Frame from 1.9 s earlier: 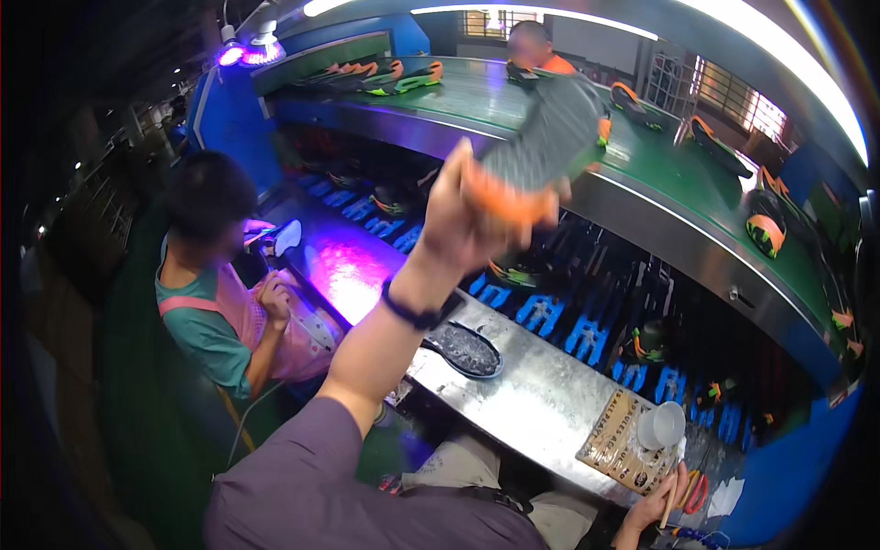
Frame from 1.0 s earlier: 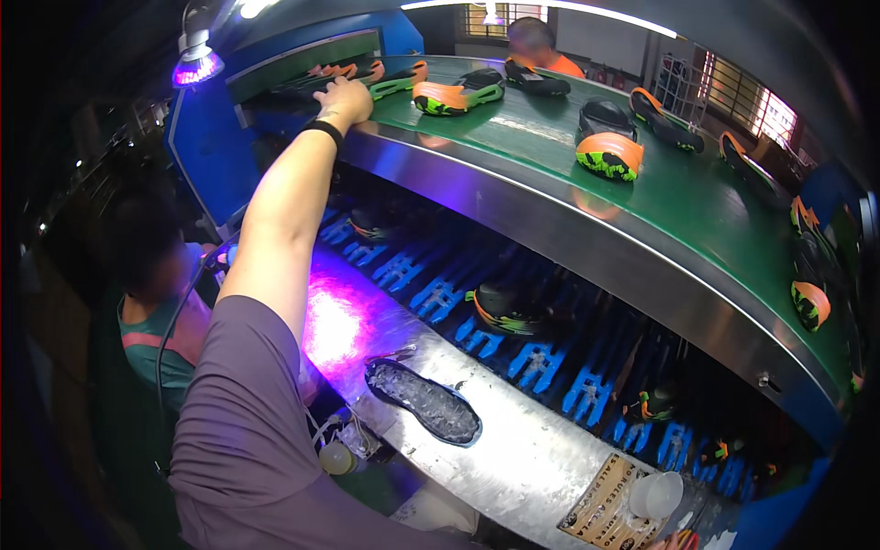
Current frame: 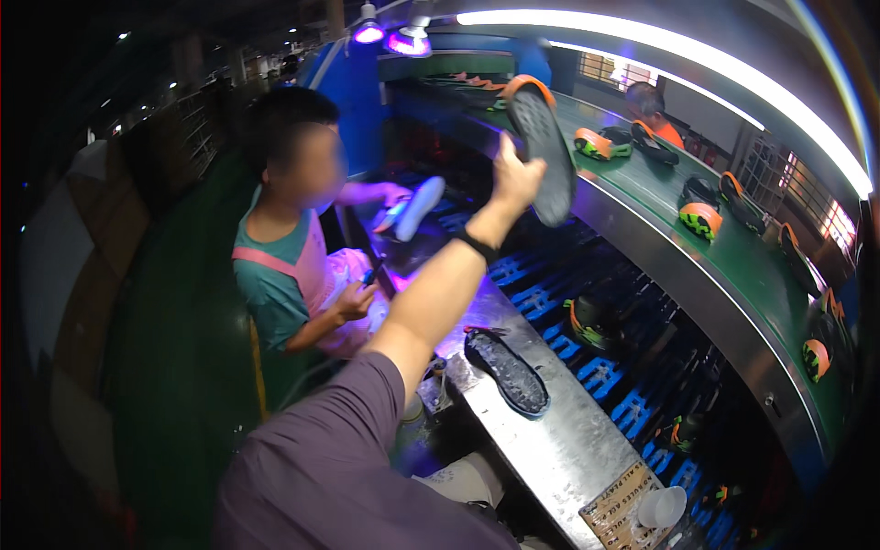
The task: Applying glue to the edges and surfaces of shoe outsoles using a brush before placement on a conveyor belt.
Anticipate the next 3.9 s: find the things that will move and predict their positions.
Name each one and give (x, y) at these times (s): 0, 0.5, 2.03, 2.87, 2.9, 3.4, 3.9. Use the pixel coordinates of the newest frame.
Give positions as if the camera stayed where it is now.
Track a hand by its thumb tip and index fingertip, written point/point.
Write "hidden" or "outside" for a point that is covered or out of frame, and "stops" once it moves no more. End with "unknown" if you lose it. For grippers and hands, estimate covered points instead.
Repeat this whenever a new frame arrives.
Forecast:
black outsole with orange heel and green trim: (540, 148) (543, 461) (505, 500) (532, 505) stops
wooden-handled glue brush: hidden (681, 543) (620, 518) (618, 522) stops
left hand: (542, 162)/(521, 133) (549, 436)/(570, 452) (523, 479)/(532, 494) (538, 493)/(564, 466) (537, 495)/(565, 464) stops
right hand: (666, 541)/(678, 534) (678, 533)/(683, 525) (599, 514)/(603, 506) stops

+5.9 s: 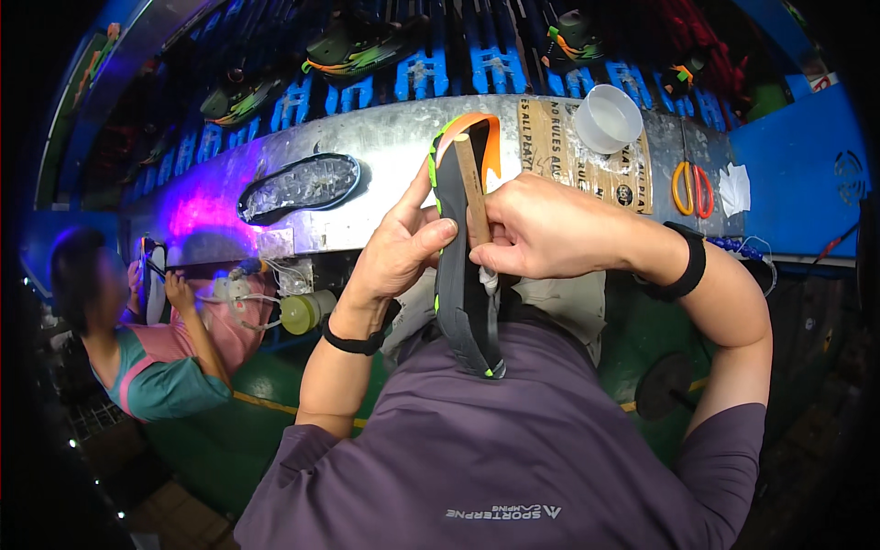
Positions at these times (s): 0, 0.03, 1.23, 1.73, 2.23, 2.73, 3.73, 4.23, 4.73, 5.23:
black outsole with orange heel and green trim: (465, 247) (465, 247) (424, 196) hidden outside outside hidden hidden hidden hidden
black outsole with orange heel and green trim: hidden hidden hidden hidden hidden hidden (387, 192) (455, 223) (464, 221) (443, 257)
wooden-handled glue brush: (476, 209) (476, 209) (693, 184) (673, 194) (668, 202) (665, 202) (653, 188) (672, 154) (633, 106) (626, 136)
left hand: (454, 223)/(437, 156) (454, 224)/(438, 161) (380, 250)/(390, 203) unknown
right hand: (486, 259)/(499, 246) (485, 260)/(497, 246) (686, 170)/(687, 156) (667, 181)/(668, 170) (664, 190)/(665, 180) (660, 185)/(661, 175) (644, 177)/(643, 163) (661, 142)/(655, 135) (614, 108)/(615, 110) (595, 135)/(591, 127)

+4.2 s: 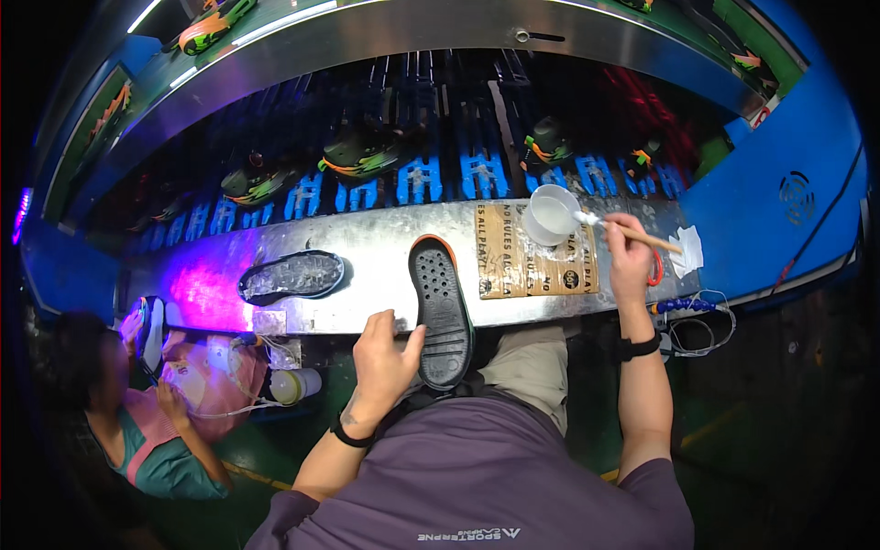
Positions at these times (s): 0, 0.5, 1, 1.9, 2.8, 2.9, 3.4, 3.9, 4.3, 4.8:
black outsole with orange heel and green trim: (441, 312) (449, 310) (432, 341) (418, 354) (432, 336) (431, 337) (425, 334) (424, 329) (415, 324) (415, 323)
wooden-handled glue brush: (627, 232) (591, 195) (582, 227) (513, 254) (530, 262) (528, 261) (529, 263) (515, 273) (498, 299) (471, 306)
left hand: (421, 333)/(393, 313) (448, 306)/(435, 277) (407, 328)/(437, 299) (402, 326)/(433, 329) (413, 328)/(420, 266) (414, 330)/(415, 263) (402, 328)/(413, 264) (403, 325)/(412, 262) (393, 319)/(397, 254) (394, 315)/(393, 252)
right hand: (616, 224)/(611, 218) (574, 200)/(576, 202) (556, 230)/(552, 223) (489, 275)/(484, 267) (500, 270)/(497, 263) (499, 269)/(495, 261) (502, 271)/(496, 261) (485, 280)/(481, 271) (468, 310)/(467, 307) (446, 331)/(452, 328)

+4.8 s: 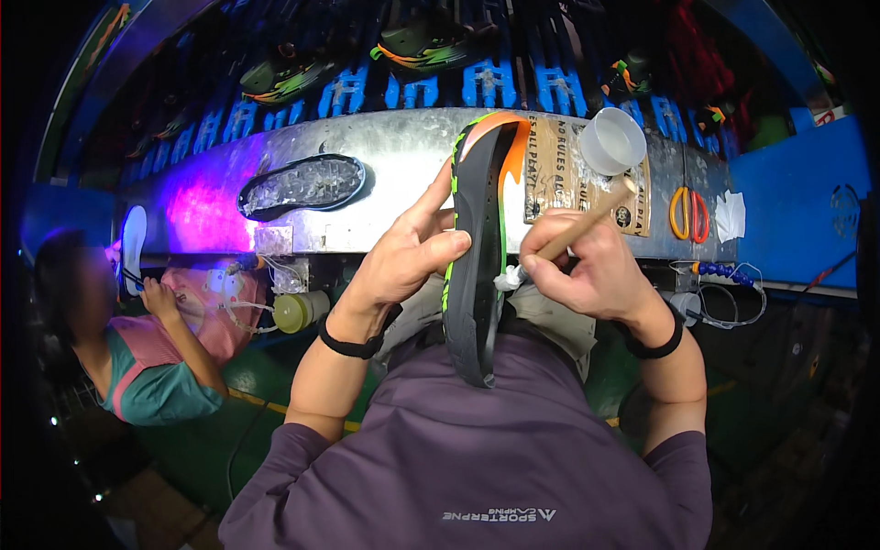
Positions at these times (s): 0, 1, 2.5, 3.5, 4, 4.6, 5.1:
black outsole with orange heel and green trim: (480, 250) (420, 223) hidden hidden hidden hidden hidden
wooden-handled glue brush: (567, 236) (693, 170) hidden (656, 202) (654, 201) stops
left hand: (466, 237)/(457, 158) (390, 192)/(452, 177) unknown
right hand: (531, 264)/(538, 262) (671, 158)/(659, 138) unknown

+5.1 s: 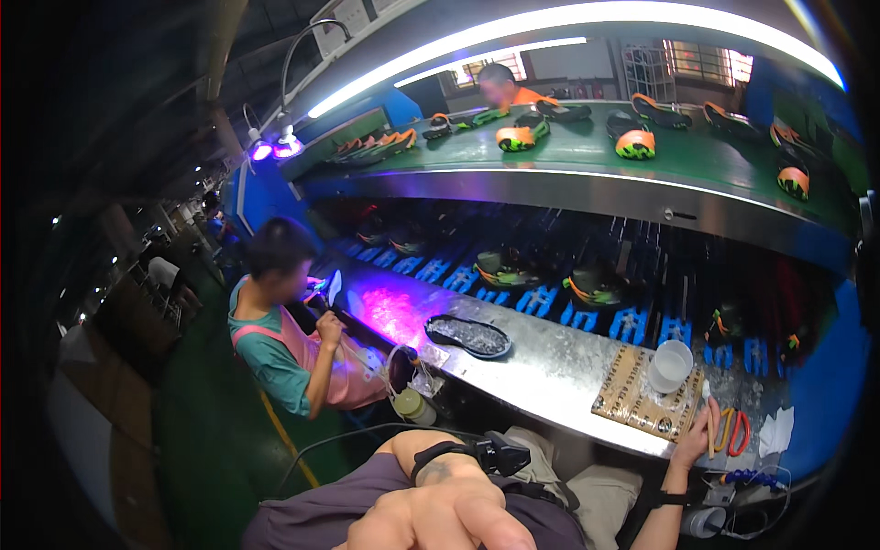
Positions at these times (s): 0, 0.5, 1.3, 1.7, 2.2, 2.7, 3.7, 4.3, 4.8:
black outsole with orange heel and green trim: (382, 148) (382, 148) (382, 148) (406, 143) (398, 139) (390, 136) (534, 397) (541, 378) (544, 383)
wooden-handled glue brush: (710, 421) (717, 421) (717, 416) (707, 444) (701, 426) (698, 425) (701, 358) (604, 400) (589, 392)
left hand: outside (322, 495)/(331, 461) (457, 154)/(462, 149) (418, 159)/(393, 151) unknown
right hand: (705, 409)/(708, 399) (711, 405)/(715, 395) (714, 410)/(717, 401) (707, 428)/(709, 421) (697, 413)/(702, 406) (693, 408)/(697, 401) (688, 354)/(688, 356) (590, 390)/(589, 376) (574, 385)/(573, 369)

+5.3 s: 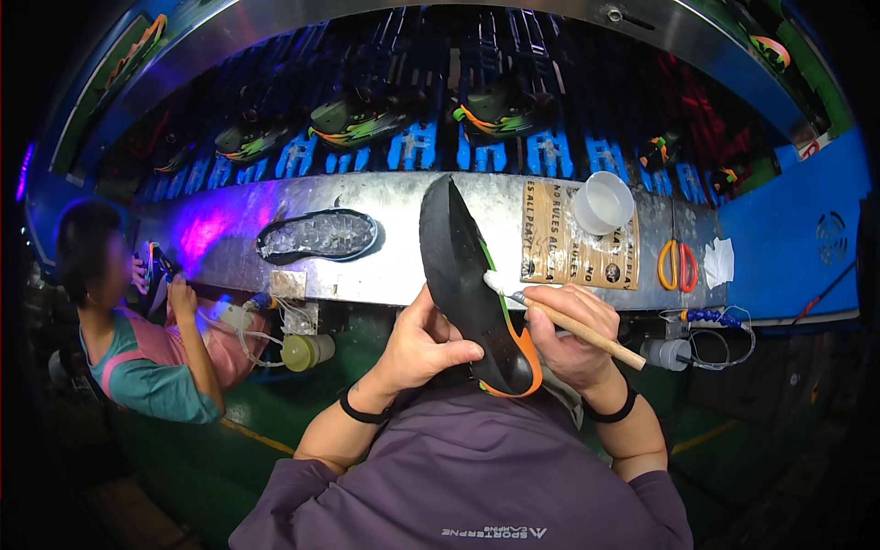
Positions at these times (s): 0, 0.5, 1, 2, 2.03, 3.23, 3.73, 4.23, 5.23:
black outsole with orange heel and green trim: (476, 289) (465, 281) (465, 279) (436, 274) (434, 272) (395, 245) (417, 354) (421, 265) (380, 310)
wooden-handled glue brush: (565, 320) (577, 317) (575, 314) (651, 191) (649, 190) (560, 323) (567, 316) (648, 213) (561, 296)
left hand: (481, 352)/(469, 279) (465, 333)/(462, 265) (461, 327)/(462, 251) (414, 299)/(434, 251) (417, 305)/(433, 249) (435, 329)/(416, 257) (393, 284)/(439, 264) (406, 304)/(425, 269) (439, 307)/(437, 250)
right hand: (536, 305)/(533, 292) (542, 317)/(535, 305) (540, 315)/(531, 303) (624, 193)/(624, 193) (625, 193)/(625, 194) (524, 326)/(516, 315) (538, 317)/(527, 303) (624, 209)/(622, 208) (530, 299)/(522, 282)

